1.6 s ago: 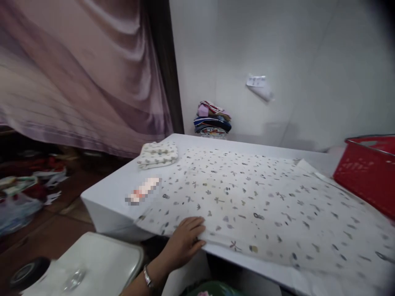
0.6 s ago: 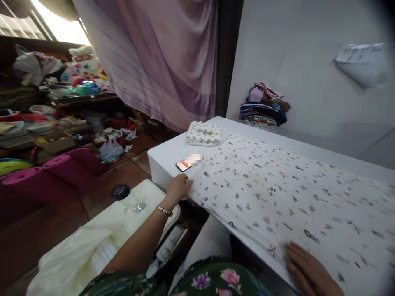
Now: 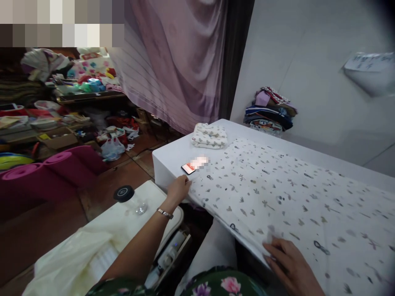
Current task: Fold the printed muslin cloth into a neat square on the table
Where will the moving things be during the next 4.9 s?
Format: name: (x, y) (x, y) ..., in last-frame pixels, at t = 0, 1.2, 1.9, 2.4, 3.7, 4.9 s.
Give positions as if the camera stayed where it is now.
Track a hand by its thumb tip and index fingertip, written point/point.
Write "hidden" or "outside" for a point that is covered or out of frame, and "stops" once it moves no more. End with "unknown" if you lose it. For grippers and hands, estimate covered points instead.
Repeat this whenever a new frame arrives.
white printed muslin cloth: (284, 201) (281, 203) (281, 203) (281, 203) (275, 196) (278, 199)
left hand: (190, 181)/(188, 183) (210, 161)/(212, 161) (232, 157)/(230, 151) unknown
right hand: (268, 259)/(263, 248) (304, 210)/(306, 202) (301, 196)/(303, 189) (320, 194)/(323, 189) (326, 170)/(320, 163) outside/(393, 200)

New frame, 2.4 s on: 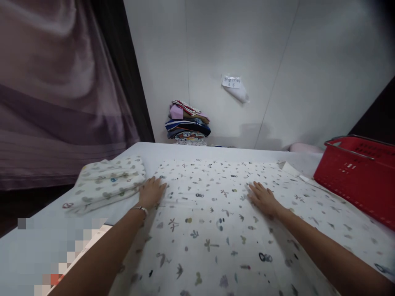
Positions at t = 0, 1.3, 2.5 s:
white printed muslin cloth: (231, 214) (223, 208) (226, 215)
right hand: (249, 194)/(249, 186) (244, 166)/(238, 161) (282, 170)/(278, 173)

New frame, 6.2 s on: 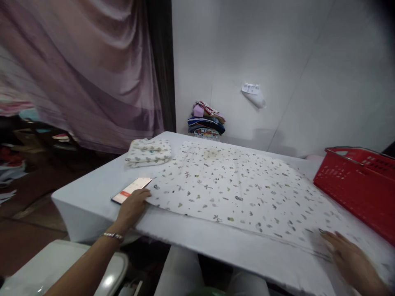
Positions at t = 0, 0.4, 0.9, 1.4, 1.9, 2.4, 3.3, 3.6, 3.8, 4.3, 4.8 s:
white printed muslin cloth: (241, 185) (231, 179) (220, 178) (210, 179) (206, 178) (208, 179) (223, 181) (226, 181) (228, 181) stops
left hand: (142, 202)/(152, 195) (142, 201)/(154, 193) (146, 191)/(144, 185) (150, 192)/(149, 196) (139, 199)/(140, 204) (139, 198)/(139, 206) (137, 202)/(135, 198) (137, 202)/(134, 199) (137, 201)/(134, 199) stops
right hand: (317, 245)/(306, 235) (211, 218)/(204, 218) (157, 200)/(154, 195) (153, 198)/(150, 195) (146, 202)/(143, 201) (142, 207)/(142, 203) (186, 212)/(182, 211) (188, 211)/(184, 214) (187, 215)/(183, 219) (189, 216)/(183, 217) (185, 218)/(182, 220)

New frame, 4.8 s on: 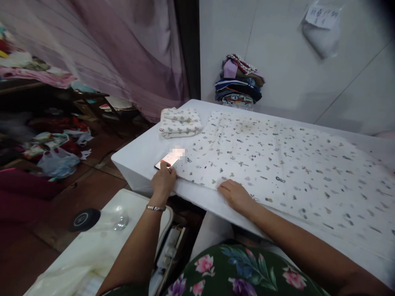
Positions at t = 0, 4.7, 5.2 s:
white printed muslin cloth: (278, 159) (270, 168) (270, 168)
left hand: (171, 170)/(168, 167) (189, 175)/(186, 176) (191, 174)/(185, 174)
right hand: (222, 192)/(217, 193) (239, 149)/(243, 142) (260, 175)/(258, 163)

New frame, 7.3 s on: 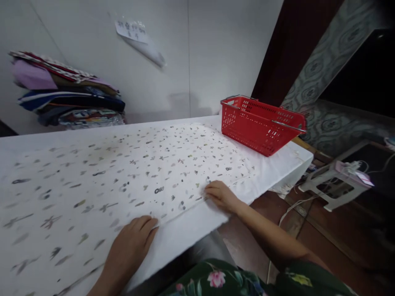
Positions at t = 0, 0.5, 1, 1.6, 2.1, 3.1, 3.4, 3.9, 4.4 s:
white printed muslin cloth: (120, 173) (128, 170) (130, 170) (130, 170) (128, 170) (130, 170) (129, 169) (128, 171) (154, 178)
left hand: (155, 228)/(157, 224) (155, 224)/(166, 214) (158, 220)/(167, 213) (160, 220)/(167, 213) (158, 220)/(167, 213) (202, 200)/(202, 201) (201, 200)/(201, 204) (203, 204)/(204, 203) (204, 208)/(204, 208)
right hand: (209, 194)/(204, 194) (256, 168)/(258, 170) (255, 169)/(256, 169) (255, 170)/(260, 175) (259, 168)/(258, 168) (248, 178)/(244, 180) (250, 180)/(246, 181) (251, 182)/(247, 183) (234, 189)/(229, 179)

